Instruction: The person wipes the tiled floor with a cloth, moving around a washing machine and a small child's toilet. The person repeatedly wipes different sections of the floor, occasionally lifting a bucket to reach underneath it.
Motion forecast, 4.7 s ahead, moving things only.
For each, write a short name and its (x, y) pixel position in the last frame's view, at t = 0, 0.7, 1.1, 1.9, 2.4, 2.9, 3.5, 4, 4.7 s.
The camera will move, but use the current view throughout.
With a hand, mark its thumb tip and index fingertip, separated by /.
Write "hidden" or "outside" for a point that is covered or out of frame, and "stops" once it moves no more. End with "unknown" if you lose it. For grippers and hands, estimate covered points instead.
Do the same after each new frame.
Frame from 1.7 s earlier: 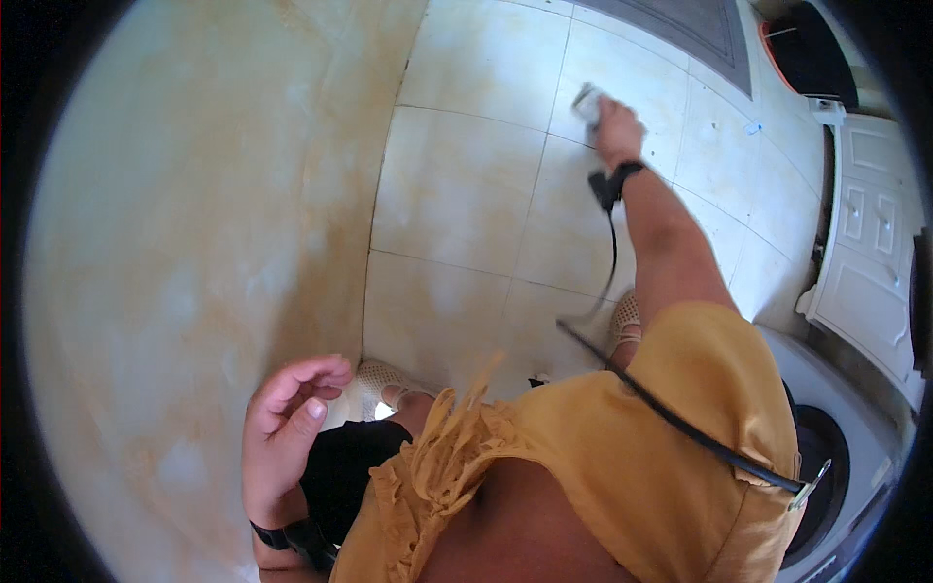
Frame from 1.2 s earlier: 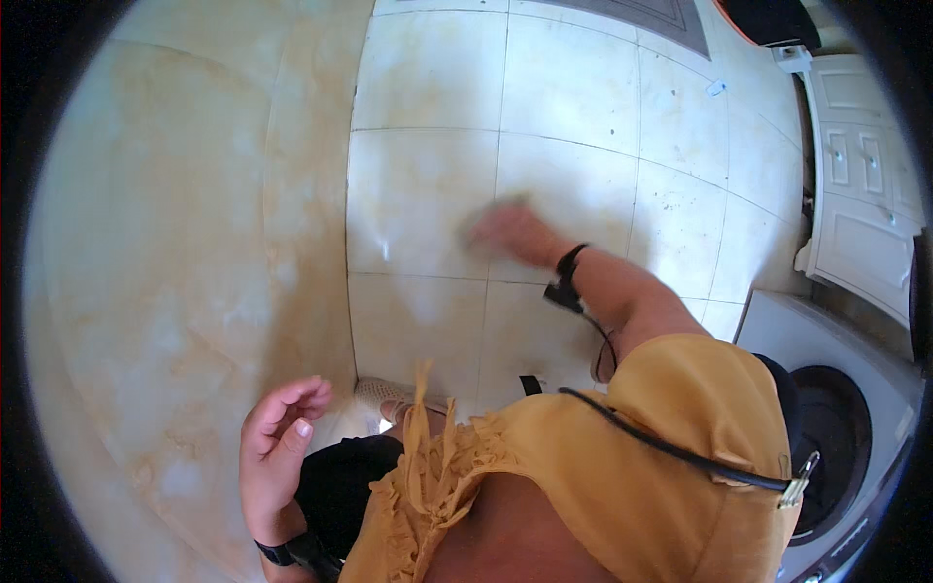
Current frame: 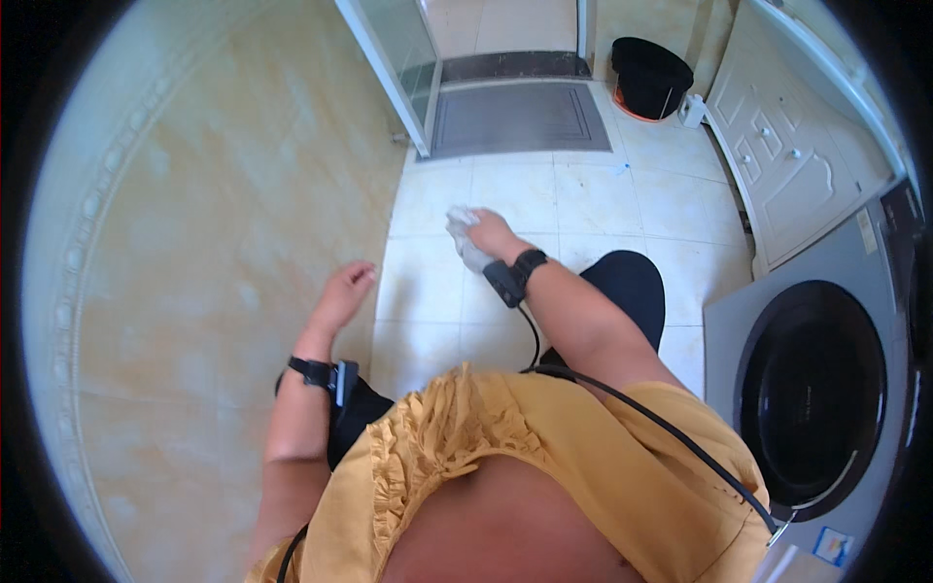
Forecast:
gray cleaning cloth: (465, 239) (497, 253) (516, 266) (560, 183) (562, 190) (732, 380) (642, 430) (636, 310) (634, 298)
left hand: (373, 276)/(373, 271) (452, 229)/(455, 218) (510, 207)/(522, 202) (514, 128)/(519, 124) (489, 155)/(490, 150) (476, 170)/(478, 166) (517, 205)/(523, 199) (529, 209)/(536, 201) (541, 211)/(552, 203)
right hand: (457, 224)/(454, 220) (503, 249)/(507, 239) (512, 236)/(514, 233) (547, 188)/(570, 187) (561, 189)/(581, 183) (747, 382)/(753, 368) (631, 419)/(639, 436) (627, 321)/(640, 306) (625, 302)/(634, 294)

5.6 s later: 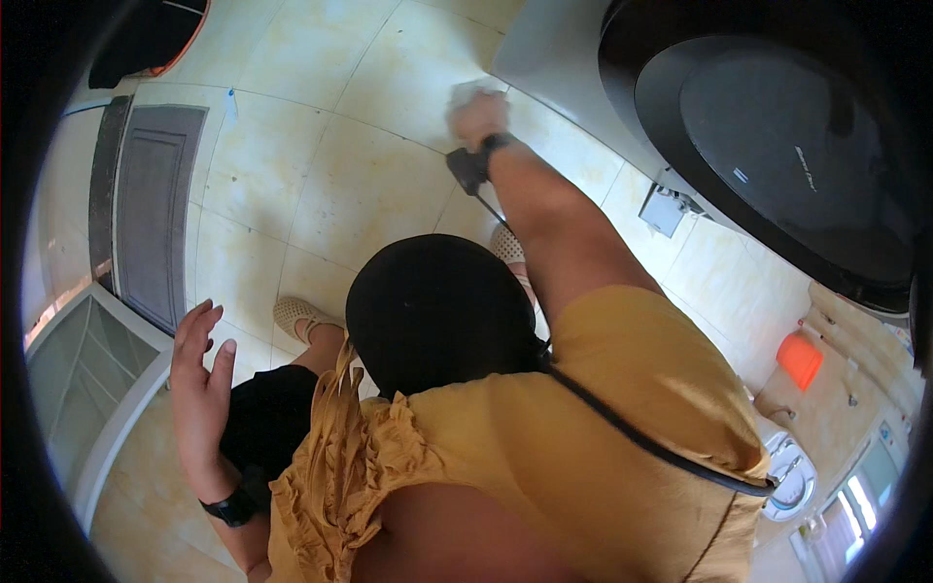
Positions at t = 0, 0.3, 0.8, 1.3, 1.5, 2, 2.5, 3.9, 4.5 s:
gray cleaning cloth: (472, 102) (480, 119) (664, 289) (708, 352) (661, 269) (802, 248) (639, 339) (650, 348) (650, 314)
left hand: (225, 341)/(216, 310) (212, 329)/(204, 296) (195, 333)/(185, 305) (183, 372)/(171, 347) (177, 364)/(168, 338) (195, 370)/(184, 346) (198, 365)/(193, 340) (226, 241)/(220, 201) (262, 244)/(259, 201)
right hand: (466, 117)/(478, 104) (489, 115)/(486, 92) (687, 281)/(682, 266) unknown

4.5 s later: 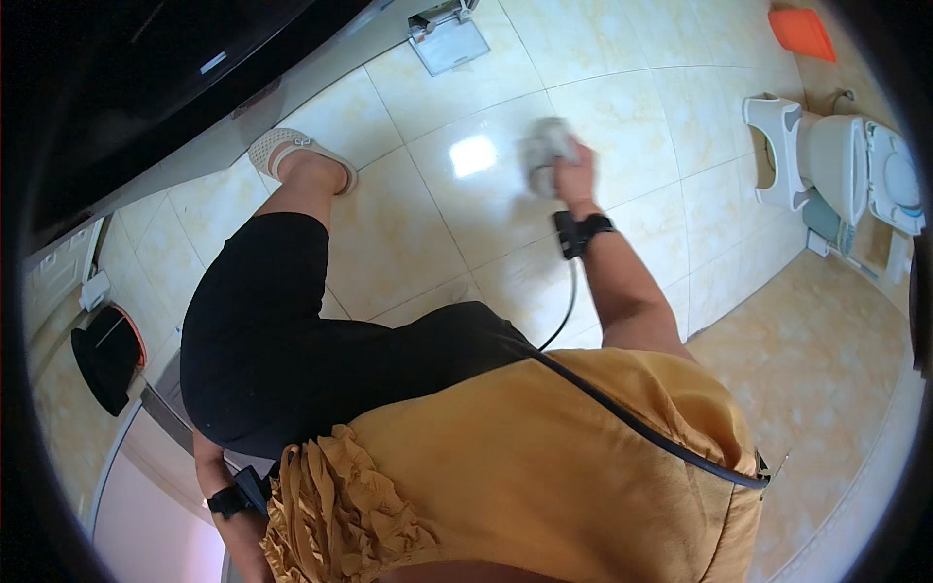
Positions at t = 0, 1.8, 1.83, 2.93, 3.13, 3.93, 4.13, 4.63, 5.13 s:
gray cleaning cloth: (547, 154) (412, 194) (390, 208) (392, 116) (154, 161) (430, 254) (338, 295) (306, 319) (292, 334)
left hand: (222, 406)/(209, 388) (241, 414)/(238, 399) (243, 414)/(240, 400) (221, 473)/(213, 463) (233, 504)/(224, 495) (247, 512)/(236, 497) (240, 512)/(230, 495) (247, 531)/(235, 513) (240, 549)/(232, 528)
right hand: (557, 161)/(555, 140) (422, 224)/(410, 198) (414, 229)/(399, 206) (397, 154)/(377, 119) (176, 172)/(103, 148) (436, 262)/(439, 263) (335, 291)/(342, 300) (313, 318)/(312, 326) (295, 335)/(293, 333)

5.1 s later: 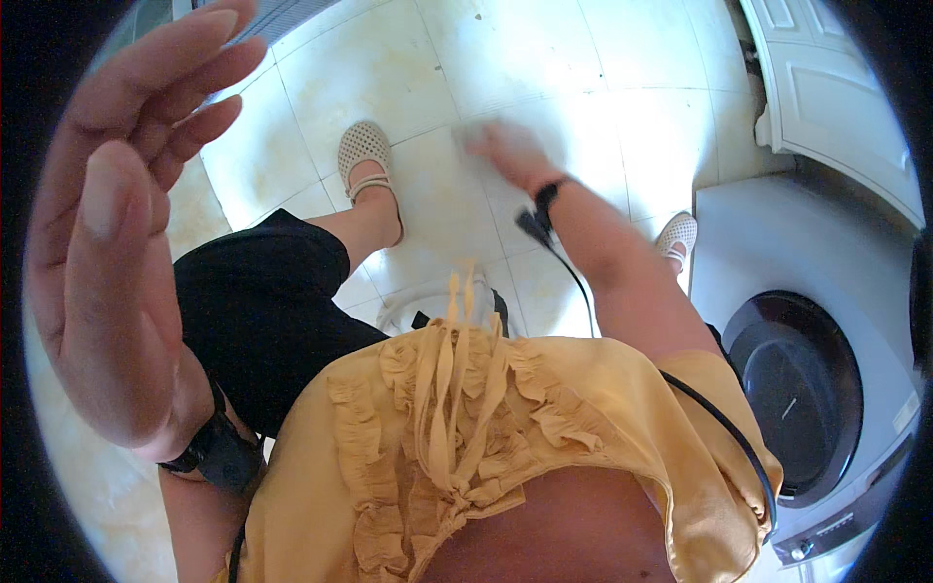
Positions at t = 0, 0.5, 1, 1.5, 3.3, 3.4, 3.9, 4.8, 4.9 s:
gray cleaning cloth: (481, 140) (470, 193) (462, 39) (500, 250) (583, 170) (580, 191) (549, 42) (571, 35) (572, 32)
left hand: (108, 204)/(197, 61) (63, 324)/(136, 136) (60, 276)/(155, 101) (80, 256)/(171, 97) (323, 230)/(369, 96) (326, 232)/(366, 100) (424, 146)/(418, 69) (457, 79)/(426, 49) (447, 68)/(433, 41)
right hand: (483, 149)/(479, 138) (476, 206)/(455, 200) (465, 51)/(454, 40) (500, 257)/(482, 258) (584, 166)/(599, 155) (580, 186)/(595, 179) (548, 51)/(569, 36) (571, 40)/(595, 39) (582, 41)/(609, 29)

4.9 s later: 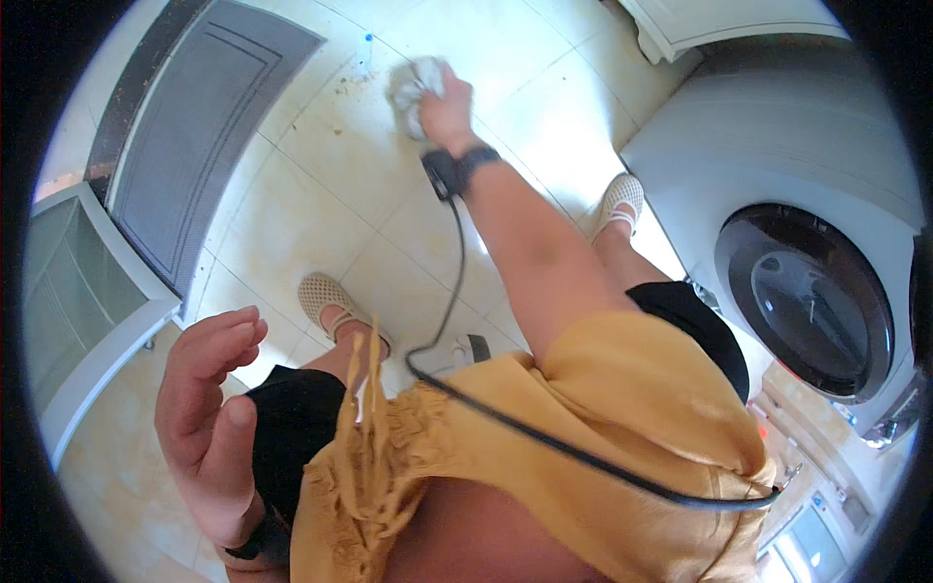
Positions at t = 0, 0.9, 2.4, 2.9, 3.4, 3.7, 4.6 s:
gray cleaning cloth: (415, 92) (431, 99) outside (613, 23) (626, 102) (650, 89) (620, 70)
left hand: (241, 405)/(244, 333) (222, 358)/(230, 296) (86, 145)/(110, 107) (212, 134)/(222, 115) (263, 134)/(269, 124) (278, 135)/(277, 132) (322, 149)/(319, 125)
right hand: (428, 94)/(445, 64) (443, 108)/(462, 75) outside (620, 6)/(610, 12) (624, 89)/(624, 91) (638, 86)/(657, 97) (612, 71)/(629, 66)

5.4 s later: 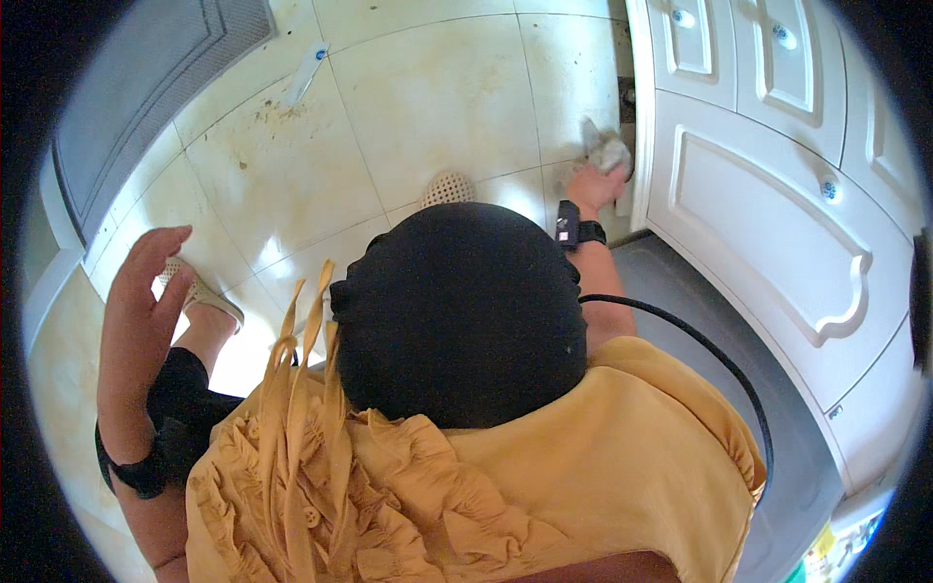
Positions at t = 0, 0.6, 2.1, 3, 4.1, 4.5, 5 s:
gray cleaning cloth: (606, 153) (610, 110) (461, 34) (526, 68) outside (374, 154) (422, 187)
left hand: (179, 271)/(182, 233) (200, 258)/(204, 219) (200, 235)/(201, 198) (179, 264)/(176, 229) unknown
right hand: (585, 147)/(606, 144) (595, 118)/(621, 116) (484, 38)/(486, 4) (513, 86)/(535, 53) outside (372, 143)/(385, 125) (403, 204)/(433, 177)

